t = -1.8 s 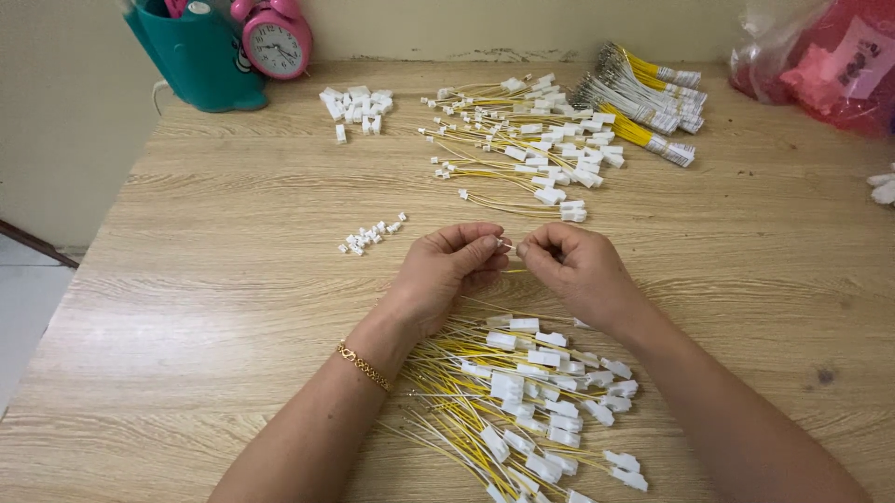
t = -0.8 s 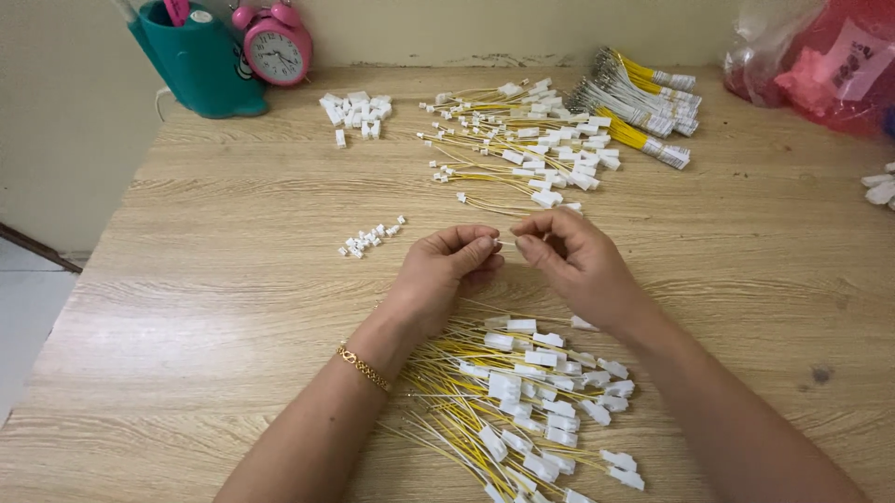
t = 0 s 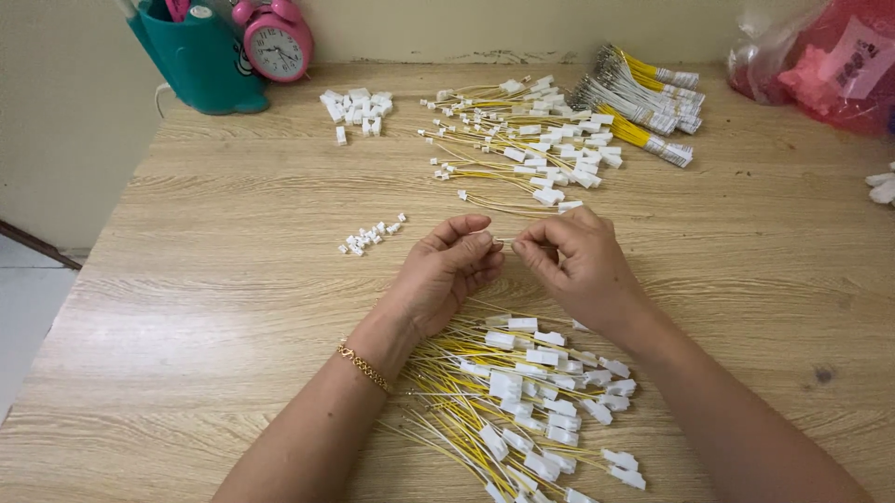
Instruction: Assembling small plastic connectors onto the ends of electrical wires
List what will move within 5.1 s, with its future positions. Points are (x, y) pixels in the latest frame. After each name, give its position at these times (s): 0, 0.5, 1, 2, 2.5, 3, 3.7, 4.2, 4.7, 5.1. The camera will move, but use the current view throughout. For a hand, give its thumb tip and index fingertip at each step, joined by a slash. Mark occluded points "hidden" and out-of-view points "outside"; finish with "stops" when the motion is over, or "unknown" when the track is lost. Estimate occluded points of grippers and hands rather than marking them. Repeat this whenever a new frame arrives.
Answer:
yellow and white wire pair with white plug: (520, 245) (520, 245) (521, 246) (521, 249) (519, 250) (517, 250) (508, 210) stops
small white plastic connector: (495, 240) (496, 242) (499, 244) (500, 248) (503, 249) (505, 249) (479, 218) (461, 196) stops
yellow and white wire pair with white plug: (531, 314) (531, 314) (531, 314) (531, 314) (531, 314) (531, 314) (531, 314) (543, 291) (556, 261) (540, 258)
left hand: (486, 239)/(485, 224) (488, 239)/(486, 226) (493, 243)/(488, 226) (497, 243)/(491, 226) (498, 243)/(492, 226) (502, 245)/(494, 225) (464, 184)/(457, 162) (517, 253)/(526, 234) (542, 274)/(548, 271) (476, 261)/(481, 260)
right hand: (518, 242)/(523, 250) (517, 248)/(523, 256) (519, 250)/(527, 257) (522, 250)/(530, 258) (520, 246)/(527, 254) (518, 249)/(524, 253) (583, 256)/(581, 242) (590, 303)/(594, 286) (589, 266)/(595, 253) (602, 273)/(608, 252)

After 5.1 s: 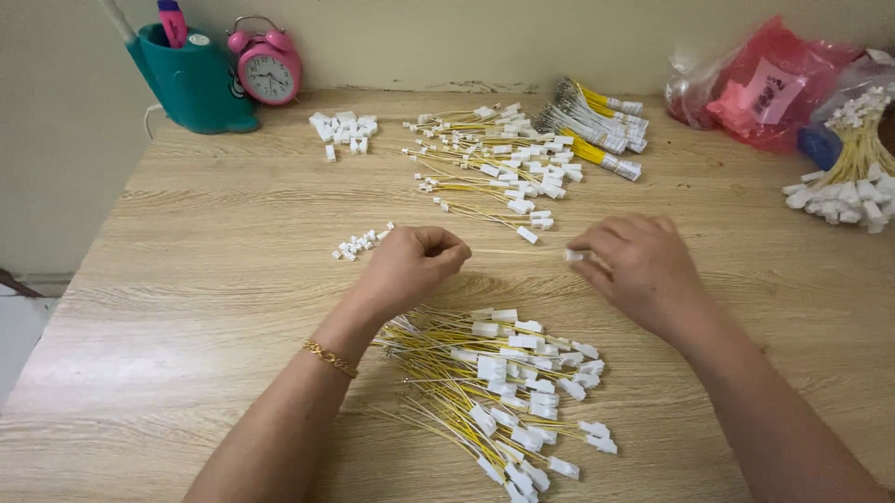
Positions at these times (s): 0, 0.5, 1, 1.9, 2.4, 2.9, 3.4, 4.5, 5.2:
yellow and white wire pair with white plug: (517, 253) (485, 255) (499, 249) (503, 255) (504, 262) (505, 264) (502, 268) (511, 253) (511, 253)
small white plastic connector: (390, 225) (390, 225) (419, 231) (477, 244) (476, 250) stops
left hand: (462, 257)/(465, 258) (470, 263)/(471, 258) (419, 231)/(416, 213) (476, 257)/(476, 243) (479, 261)/(475, 247) (478, 263)/(476, 250) (481, 267)/(479, 254) (478, 257)/(477, 246) (480, 258)/(480, 245)
right hand: (571, 265)/(575, 248) (488, 256)/(483, 257) (497, 252)/(495, 256) (504, 254)/(501, 256) (504, 257)/(501, 263) (503, 258)/(504, 264) (499, 266)/(501, 271) (501, 253)/(506, 260) (502, 251)/(512, 262)

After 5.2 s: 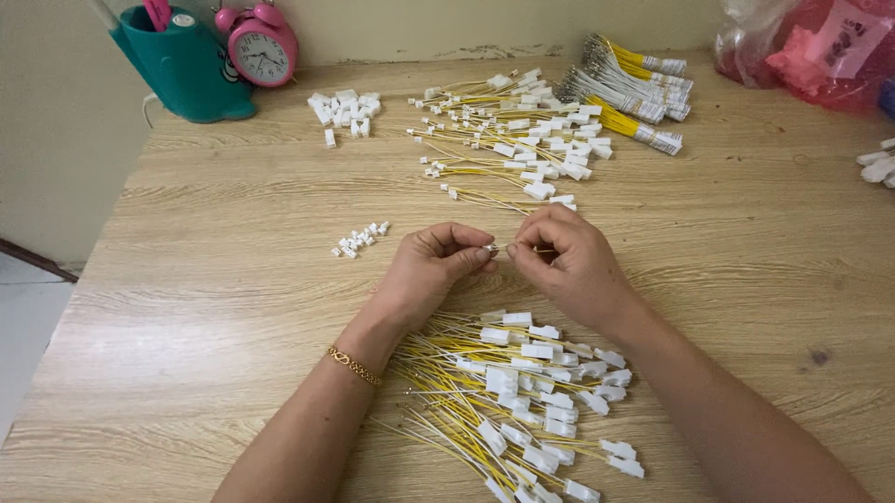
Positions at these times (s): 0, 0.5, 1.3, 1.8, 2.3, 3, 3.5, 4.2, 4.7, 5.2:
yellow and white wire pair with white plug: (524, 249) (526, 248) (525, 246) (525, 248) (522, 245) (523, 243) (507, 219) (494, 229) stops
small white plastic connector: (489, 249) (489, 247) (487, 242) (491, 247) (491, 248) (499, 243) (455, 199) (448, 203) stops
yellow and white wire pair with white plug: (480, 319) (480, 319) (480, 319) (480, 319) (480, 319) (480, 319) (480, 319) (492, 301) (514, 239) (503, 251)
left hand: (491, 254)/(490, 240) (490, 252)/(489, 239) (489, 250)/(488, 238) (487, 245)/(489, 237) (488, 247)/(491, 240) (495, 243)/(498, 239) (452, 210)/(446, 184) (496, 256)/(508, 246) (482, 232)/(498, 246) (486, 259)/(492, 264)
right hand: (514, 248)/(524, 261) (515, 246)/(523, 255) (511, 248)/(517, 257) (512, 250)/(520, 260) (510, 249)/(513, 256) (510, 242)/(513, 250) (532, 224)/(533, 212) (522, 293)/(519, 288) (561, 237)/(557, 220) (547, 251)/(533, 237)

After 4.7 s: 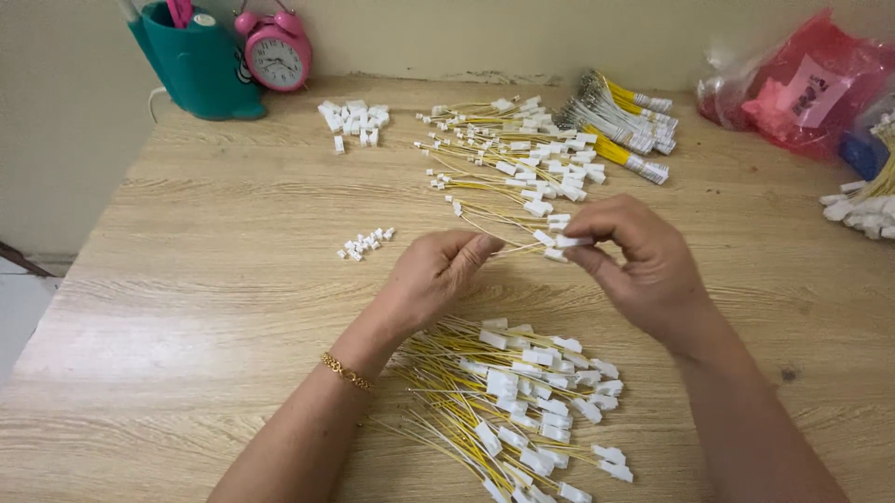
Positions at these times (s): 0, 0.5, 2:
left hand: (490, 240)/(502, 255) (492, 266)/(497, 271) (428, 230)/(429, 228)
right hand: (566, 247)/(565, 230) (552, 260)/(541, 246) (521, 265)/(520, 261)

